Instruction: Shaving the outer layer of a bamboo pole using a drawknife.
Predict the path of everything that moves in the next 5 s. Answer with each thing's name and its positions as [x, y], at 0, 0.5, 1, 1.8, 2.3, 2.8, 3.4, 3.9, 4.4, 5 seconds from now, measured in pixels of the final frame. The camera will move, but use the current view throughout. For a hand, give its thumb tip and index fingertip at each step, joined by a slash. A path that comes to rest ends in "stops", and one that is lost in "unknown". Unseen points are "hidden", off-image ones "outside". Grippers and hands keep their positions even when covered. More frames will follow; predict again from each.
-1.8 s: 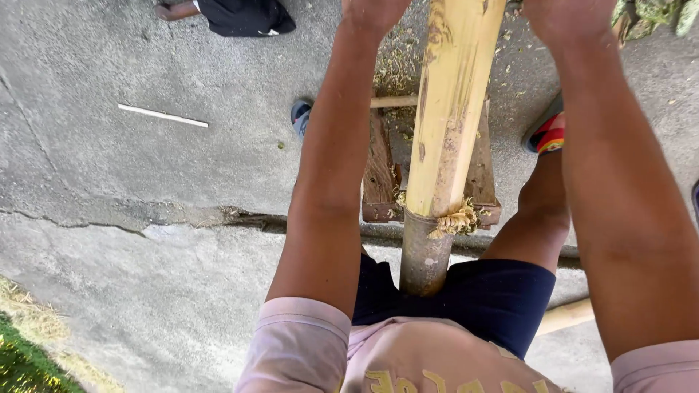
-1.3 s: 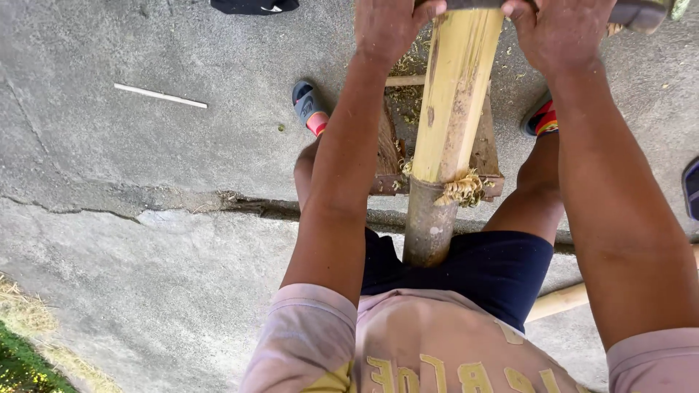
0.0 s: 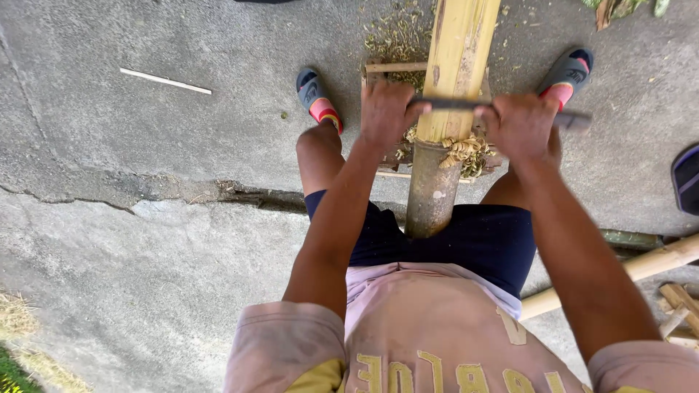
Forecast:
long dark-bladed knife: [470, 105] [479, 47] outside [467, 110] hidden hidden [476, 101] [475, 38] outside [460, 126]
right hand: [475, 110]/[498, 121] outside/[537, 4] [530, 4]/[535, 16] [470, 113]/[489, 119] unknown

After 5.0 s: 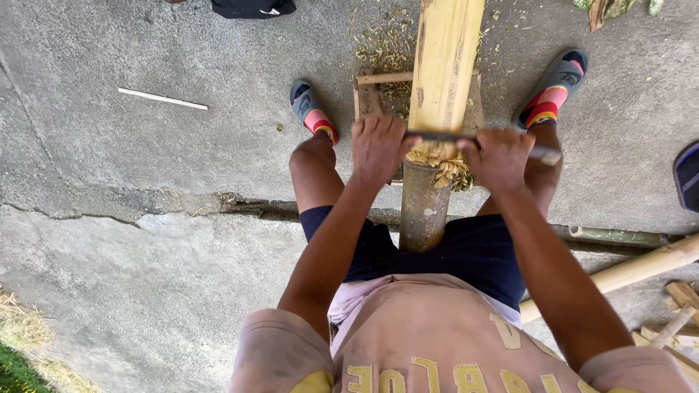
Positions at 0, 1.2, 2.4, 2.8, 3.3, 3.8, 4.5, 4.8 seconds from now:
long dark-bladed knife: [453, 138] [469, 53] [477, 4] [460, 115] [461, 101] [474, 14] [468, 98] [468, 99]
left hand: [421, 139]/[399, 135] [440, 49]/[419, 34] unknown
right hand: [457, 145]/[482, 155] [483, 57]/[504, 74] [498, 17]/[505, 20] [465, 120]/[487, 132] [469, 109]/[495, 119] [489, 28]/[504, 27] [476, 106]/[497, 118] unknown

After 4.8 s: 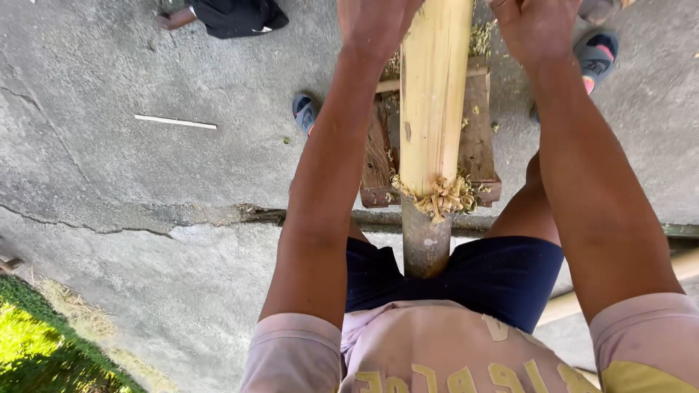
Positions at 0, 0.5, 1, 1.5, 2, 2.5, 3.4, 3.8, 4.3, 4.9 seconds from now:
long dark-bladed knife: [461, 115] [460, 117] [452, 146] [457, 111] [455, 130] [457, 60] [459, 18] [449, 202] [460, 68] [458, 145]

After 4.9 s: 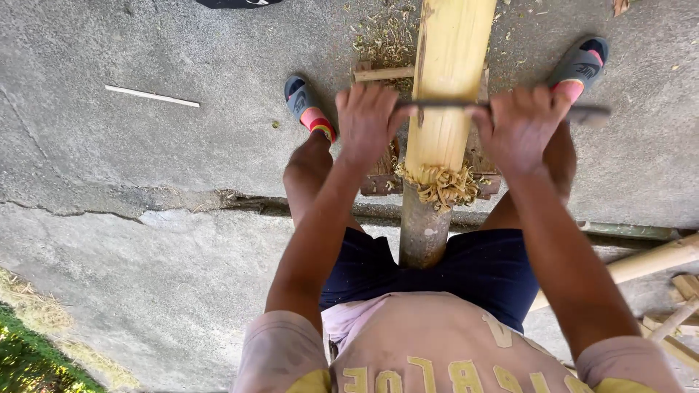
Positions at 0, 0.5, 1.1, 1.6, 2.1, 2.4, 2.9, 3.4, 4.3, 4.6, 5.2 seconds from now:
long dark-bladed knife: [464, 105] [471, 94] [474, 41] [456, 159] [469, 86] [457, 156] [467, 83] [461, 133] [461, 125] [466, 130] [457, 150]
left hand: [417, 109]/[393, 103] [427, 101]/[404, 95] [439, 47]/[413, 35] [420, 165]/[401, 160] [432, 97]/[413, 89] [423, 157]/[403, 153] [431, 89]/[410, 81] [433, 138]/[415, 134] [428, 133]/[413, 129] [424, 134]/[412, 130] [452, 217]/[453, 211]
right hand: [474, 111]/[501, 116] [481, 98]/[515, 109] [499, 53]/[524, 62] [462, 158]/[485, 161] [478, 94]/[501, 98] [464, 155]/[487, 158] [481, 94]/[502, 96] [470, 135]/[490, 142] [471, 128]/[492, 128] [475, 133]/[493, 132] [495, 181]/[514, 184]

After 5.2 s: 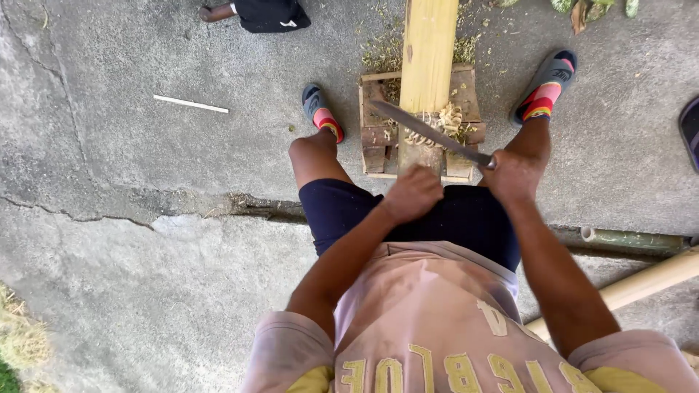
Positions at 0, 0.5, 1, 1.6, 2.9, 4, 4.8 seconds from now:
long dark-bladed knife: [439, 138] [428, 130] [426, 74] [389, 71] [433, 104] [413, 87] [404, 128]
thick partly shaved bamboo pole: [424, 104] [424, 96] [424, 93] [412, 103] [406, 115] [411, 108] [403, 108]
left hand: [436, 192]/[436, 186] [451, 205]/[443, 202] [442, 218]/[439, 218] [419, 251]/[416, 252] [433, 171]/[386, 160] [412, 131]/[394, 141] [392, 131]/[385, 136]
right hand: [475, 165]/[492, 167] [473, 155]/[486, 152] [454, 128]/[468, 132] [418, 119]/[439, 123] [462, 145]/[472, 137] [456, 133]/[465, 124] [450, 145]/[459, 135]

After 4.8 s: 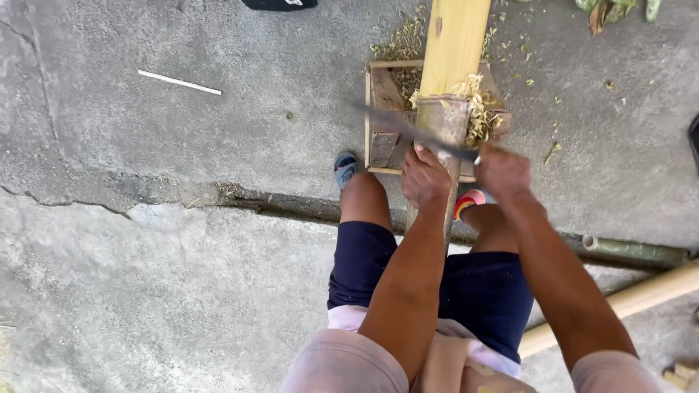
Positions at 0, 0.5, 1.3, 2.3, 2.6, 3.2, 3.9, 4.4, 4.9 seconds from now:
long dark-bladed knife: [426, 138] [428, 130] [427, 147] [431, 151] [436, 141] [459, 111] [462, 120] [465, 136] [461, 120]
right hand: [475, 160]/[486, 150] [474, 160]/[486, 151] [487, 159]/[498, 155] [485, 174]/[492, 171] [483, 172]/[493, 169] [492, 168]/[503, 161] [486, 176]/[494, 168] stops

